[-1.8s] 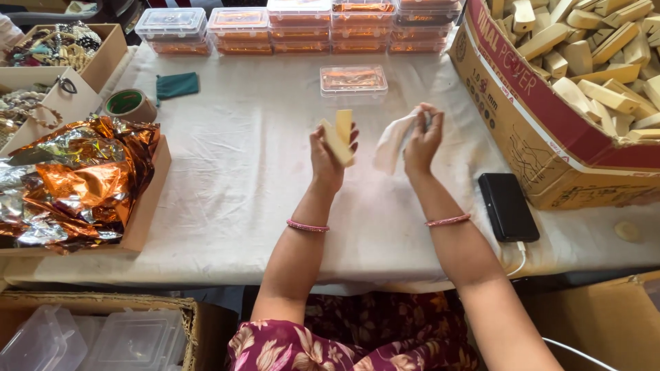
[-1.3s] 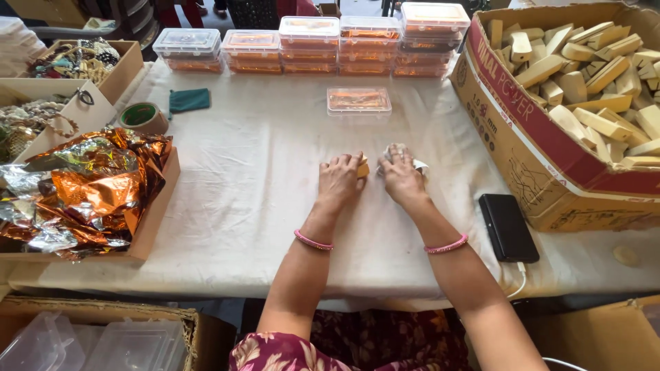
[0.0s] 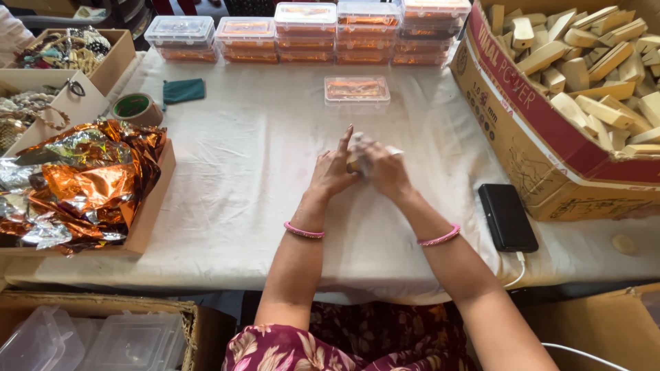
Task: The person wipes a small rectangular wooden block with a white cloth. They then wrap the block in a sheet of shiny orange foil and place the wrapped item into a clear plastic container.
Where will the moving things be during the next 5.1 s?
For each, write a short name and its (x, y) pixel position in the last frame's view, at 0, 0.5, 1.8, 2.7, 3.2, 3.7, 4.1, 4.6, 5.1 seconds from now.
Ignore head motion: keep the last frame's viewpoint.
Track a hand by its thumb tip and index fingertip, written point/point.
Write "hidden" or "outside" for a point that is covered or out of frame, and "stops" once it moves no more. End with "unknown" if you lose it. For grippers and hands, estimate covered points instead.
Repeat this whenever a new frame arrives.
pair of small wooden blocks: (353, 161) (353, 161) (363, 157) (383, 149) (360, 146) (365, 153) (363, 152) (371, 156) (379, 160)
white cloth: (367, 150) (365, 148) (379, 145) (396, 128) (373, 140) (375, 135) (375, 130) (355, 136) (392, 141)
left hand: (357, 175)/(348, 125) (355, 171)/(339, 118) (362, 172)/(355, 124) (382, 164)/(375, 132) (371, 156)/(345, 124) (375, 155)/(374, 139) (378, 151)/(376, 136) (342, 140)/(352, 128) (381, 171)/(374, 132)
right hand: (366, 158)/(359, 142) (362, 157)/(356, 147) (371, 153)/(367, 144) (413, 121)/(402, 126) (379, 144)/(378, 142) (376, 137)/(377, 123) (383, 135)/(383, 125) (352, 162)/(347, 136) (391, 140)/(393, 132)

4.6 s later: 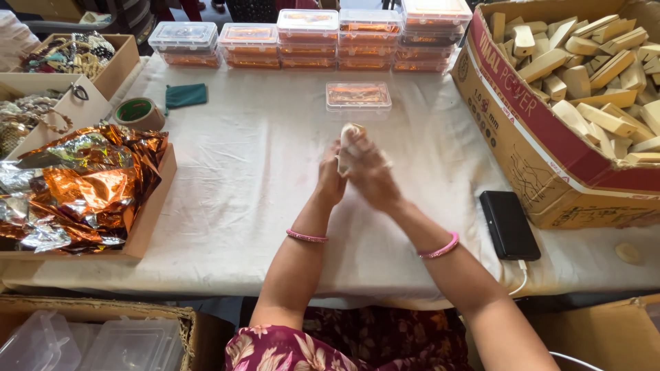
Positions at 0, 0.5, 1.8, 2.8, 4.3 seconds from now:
pair of small wooden blocks: (369, 164) (376, 168) hidden (339, 153) (351, 151)
white cloth: (353, 144) (390, 150) (359, 142) (367, 186) (356, 176)
left hand: (340, 148)/(350, 136) (379, 179)/(371, 141) (346, 144)/(359, 135) (325, 141)/(336, 133) (343, 149)/(348, 138)
right hand: (350, 169)/(345, 145) (388, 148)/(390, 141) (351, 165)/(353, 140) (365, 173)/(349, 166) (358, 169)/(355, 162)

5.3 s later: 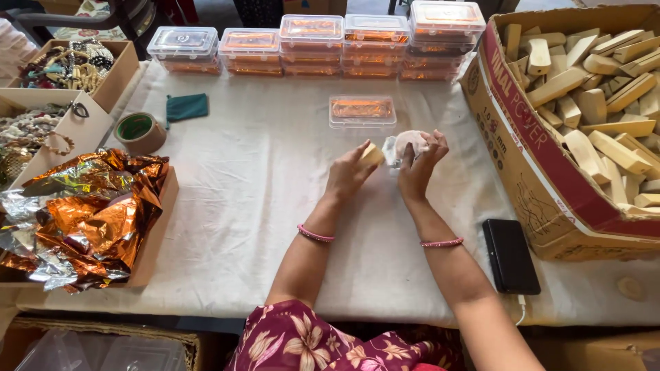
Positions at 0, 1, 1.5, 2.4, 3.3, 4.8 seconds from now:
pair of small wooden blocks: (371, 156) (354, 177) (354, 174) (362, 170) (383, 166) (387, 168)
white cloth: (404, 147) (367, 182) (431, 183) stops
orange and silver foil sheet: hidden hidden hidden (136, 210) (336, 187) (336, 172)
left hand: (376, 165)/(369, 140) (110, 172)/(86, 160) (100, 207)/(103, 234) (196, 157)/(191, 159) (384, 222)/(385, 212) (330, 194)/(313, 171)
right hand: (410, 144)/(424, 132) (379, 180)/(375, 154) (383, 171)/(382, 136) (354, 185)/(371, 162) (368, 174)/(355, 173) (392, 175)/(397, 159)

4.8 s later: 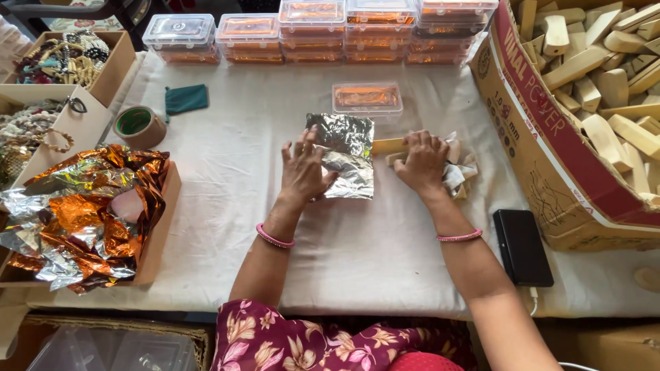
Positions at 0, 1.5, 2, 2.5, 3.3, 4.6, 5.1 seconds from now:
pair of small wooden blocks: (394, 150) (351, 175) (347, 179) (345, 180) (345, 175) hidden hidden
left hand: (337, 178)/(319, 156) (336, 192)/(339, 165) (336, 196)/(339, 167) (332, 196)/(338, 171) (342, 193)/(336, 172) (335, 171)/(331, 166) (353, 182)/(339, 175)
right hand: (400, 158)/(404, 141) (354, 188)/(355, 163) (354, 189)/(362, 151) (361, 192)/(363, 188) (362, 181)/(366, 176) (348, 186)/(345, 171) (351, 177)/(344, 160)

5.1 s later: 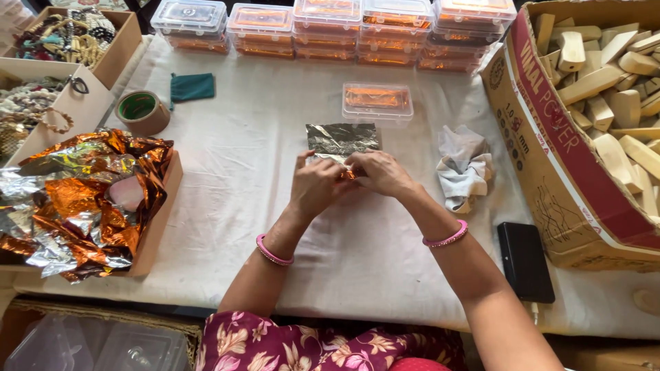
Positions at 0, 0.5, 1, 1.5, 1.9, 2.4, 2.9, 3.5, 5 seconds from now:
orange and silver foil sheet: (343, 150) (343, 151) (347, 153) (348, 158) (350, 159) (345, 164) (344, 163) (342, 165) (356, 179)
left hand: (357, 185)/(343, 177) (346, 183)/(344, 169) (347, 180)/(343, 165) (349, 184)/(342, 172) (344, 168)/(340, 169) (340, 164)/(337, 167) (334, 171)/(328, 167) (326, 159)/(327, 156) (345, 184)/(345, 174)
right hand: (355, 179)/(348, 162) (357, 176)/(354, 164) (357, 179)/(352, 163) (360, 184)/(360, 169) (359, 180)/(360, 166) (361, 186)/(357, 165) (361, 186)/(355, 164) (357, 182)/(352, 163) (358, 172)/(353, 154)

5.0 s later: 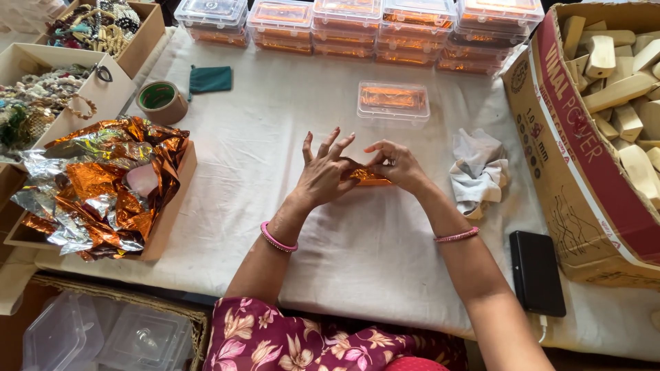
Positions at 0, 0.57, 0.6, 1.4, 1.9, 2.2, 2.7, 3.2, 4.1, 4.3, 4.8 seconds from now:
orange and silver foil sheet: (367, 176) (359, 167) (360, 167) (361, 162) (361, 160) (361, 158) (374, 154) (386, 147) (390, 107) stops
left hand: (356, 181)/(356, 171) (355, 174)/(349, 166) (354, 173)/(349, 164) (350, 169)/(351, 152) (350, 167)/(350, 150) (352, 167)/(351, 150) (360, 157)/(350, 146) (360, 91)/(367, 108) (393, 87)/(372, 68) (383, 97)/(376, 87) (392, 133)/(381, 104)
right hand: (370, 170)/(366, 151) (368, 175)/(360, 163) (368, 174)/(359, 162) (371, 169)/(366, 160) (374, 170)/(365, 157) (378, 171)/(367, 155) (386, 164)/(379, 148) (399, 159)/(392, 144) (400, 111)/(386, 103) (403, 114)/(391, 108) (406, 113)/(393, 99)

